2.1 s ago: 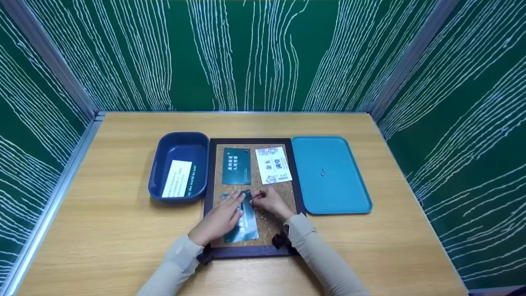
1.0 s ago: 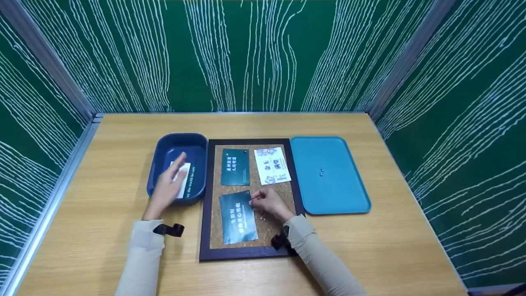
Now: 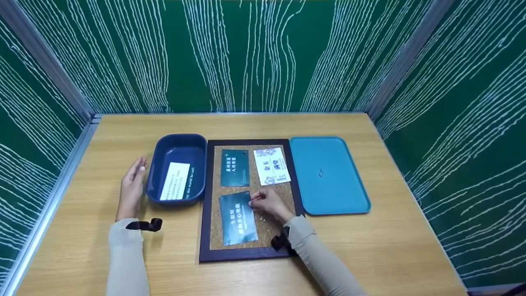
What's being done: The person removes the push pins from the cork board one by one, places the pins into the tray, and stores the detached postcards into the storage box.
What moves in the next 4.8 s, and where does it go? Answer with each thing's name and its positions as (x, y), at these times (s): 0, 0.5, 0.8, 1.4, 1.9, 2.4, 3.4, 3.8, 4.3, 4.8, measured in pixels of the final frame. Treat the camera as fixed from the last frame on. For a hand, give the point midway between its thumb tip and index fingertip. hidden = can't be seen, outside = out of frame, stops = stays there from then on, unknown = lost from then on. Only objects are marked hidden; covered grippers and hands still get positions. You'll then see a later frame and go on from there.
large dark green postcard with white text: (238, 218) (238, 218) (238, 218) (238, 218) (238, 218) (238, 217) (233, 206) (228, 198) (219, 184) (210, 176)
left hand: (152, 159) (155, 166) (156, 166) (160, 167) stops
right hand: (260, 201) (261, 201) (261, 201) (260, 201) (260, 201) (261, 198) (257, 189) (254, 182) (246, 169) (238, 161)

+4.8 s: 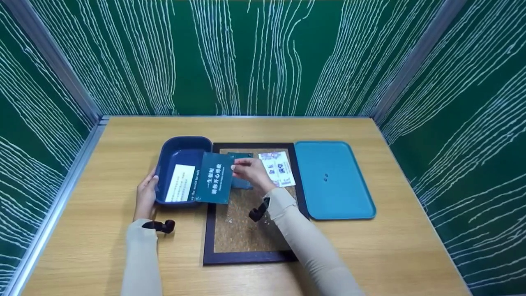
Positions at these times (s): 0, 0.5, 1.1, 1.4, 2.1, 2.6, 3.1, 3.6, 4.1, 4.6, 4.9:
large dark green postcard with white text: (215, 178) (206, 173) (196, 172) (189, 173) (182, 175) (184, 177) (185, 179) (184, 180) (183, 180) (186, 183) (186, 183)
right hand: (243, 164) (235, 160) (224, 160) (219, 161) (211, 162) stops

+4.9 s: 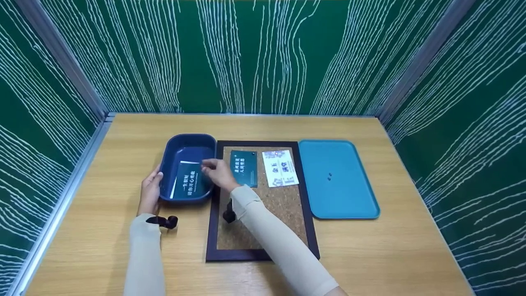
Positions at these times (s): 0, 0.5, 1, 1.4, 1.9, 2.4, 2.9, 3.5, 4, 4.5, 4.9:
left hand: (172, 166) (171, 165) (178, 153) (199, 149) (226, 146) (256, 153) (276, 162) (287, 167) (294, 168) (292, 172) (291, 174)
right hand: (213, 163) (218, 158) (223, 156) (235, 156) (256, 154) (277, 155) (288, 155) stops

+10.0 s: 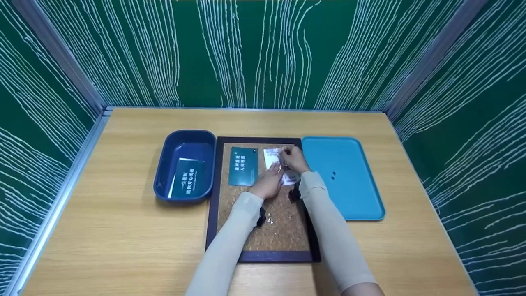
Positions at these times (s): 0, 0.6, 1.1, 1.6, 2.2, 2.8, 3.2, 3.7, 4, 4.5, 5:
small metal push pin: hidden (282, 154) (283, 153) (289, 152) (301, 153) (316, 154) (323, 157) (331, 164) (333, 166) stops
right hand: (291, 152) (292, 152) (294, 153) (300, 152) (312, 152) (328, 154) (335, 157) (342, 162) (345, 165) (347, 167) (347, 169)

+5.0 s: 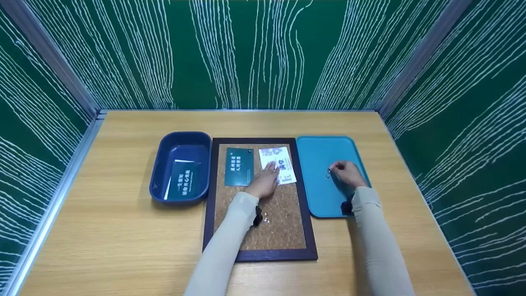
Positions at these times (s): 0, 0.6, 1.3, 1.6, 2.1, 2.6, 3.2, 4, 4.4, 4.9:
right hand: (342, 167) (342, 167) (343, 167) (343, 165) (344, 161) (342, 155) (327, 146) (307, 148) (303, 149) (303, 150)

